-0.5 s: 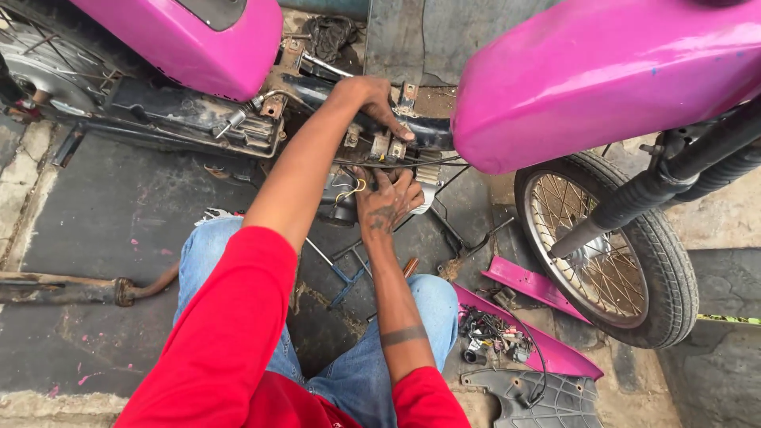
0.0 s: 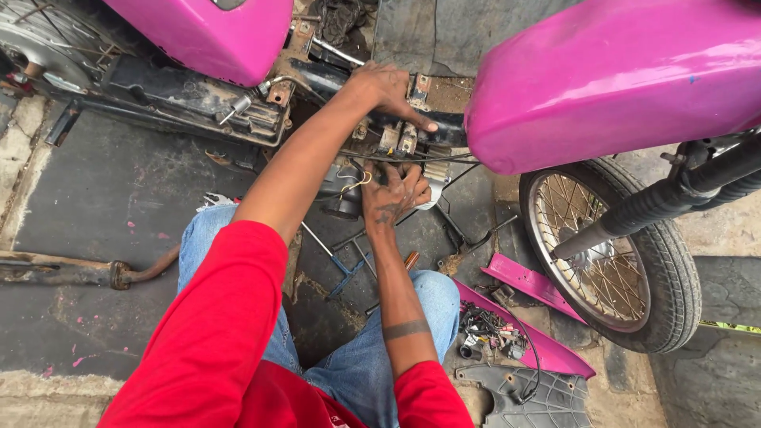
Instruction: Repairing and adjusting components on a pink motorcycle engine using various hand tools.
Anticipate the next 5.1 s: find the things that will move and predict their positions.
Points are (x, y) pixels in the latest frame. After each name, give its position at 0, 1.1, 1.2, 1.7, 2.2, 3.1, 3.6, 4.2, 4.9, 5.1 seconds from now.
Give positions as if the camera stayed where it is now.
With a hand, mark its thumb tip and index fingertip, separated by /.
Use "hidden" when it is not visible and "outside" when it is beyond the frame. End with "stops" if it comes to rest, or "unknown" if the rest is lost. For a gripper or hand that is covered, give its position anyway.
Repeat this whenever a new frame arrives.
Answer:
short dark metal rod: hidden (370, 185) (372, 192) (413, 150) (398, 159) (400, 169) (405, 174) (412, 177) (423, 186) (429, 191)
left hand: (429, 135)/(393, 92) (436, 126)/(400, 76) (439, 123)/(408, 65) (400, 162)/(403, 140) (372, 164)/(381, 143) (372, 173)/(385, 158) (372, 177)/(388, 163) (379, 176)/(397, 165) (394, 188)/(416, 176) (399, 191)/(420, 180)
right hand: (365, 168)/(382, 166) (356, 186)/(378, 193) (360, 196)/(381, 201) (389, 184)/(404, 187) (410, 184)/(412, 167) (410, 179)/(415, 166) (432, 161)/(418, 192) (423, 175)/(418, 191) (434, 188)/(431, 194) (446, 183)/(434, 215)

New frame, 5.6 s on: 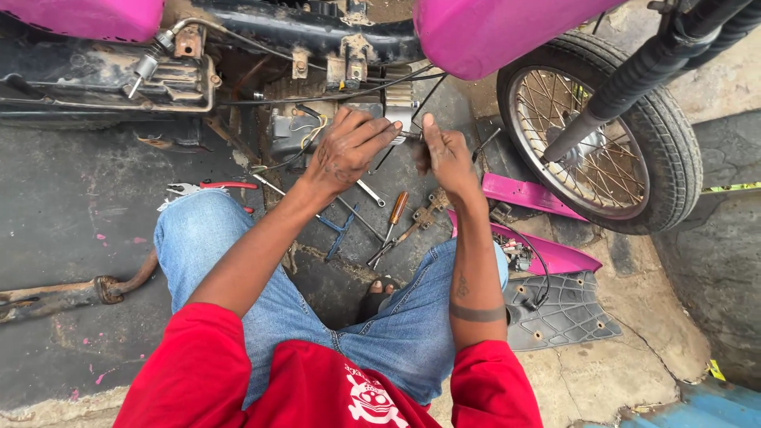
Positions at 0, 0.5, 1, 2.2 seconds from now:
short dark metal rod: (410, 136) (440, 157) hidden hidden
left hand: (378, 143)/(399, 125) (401, 168)/(421, 154) (359, 227)/(355, 222) (350, 233)/(346, 231)
right hand: (429, 118)/(427, 159) (452, 145)/(463, 177) (534, 211)/(526, 225) (649, 75)/(685, 80)

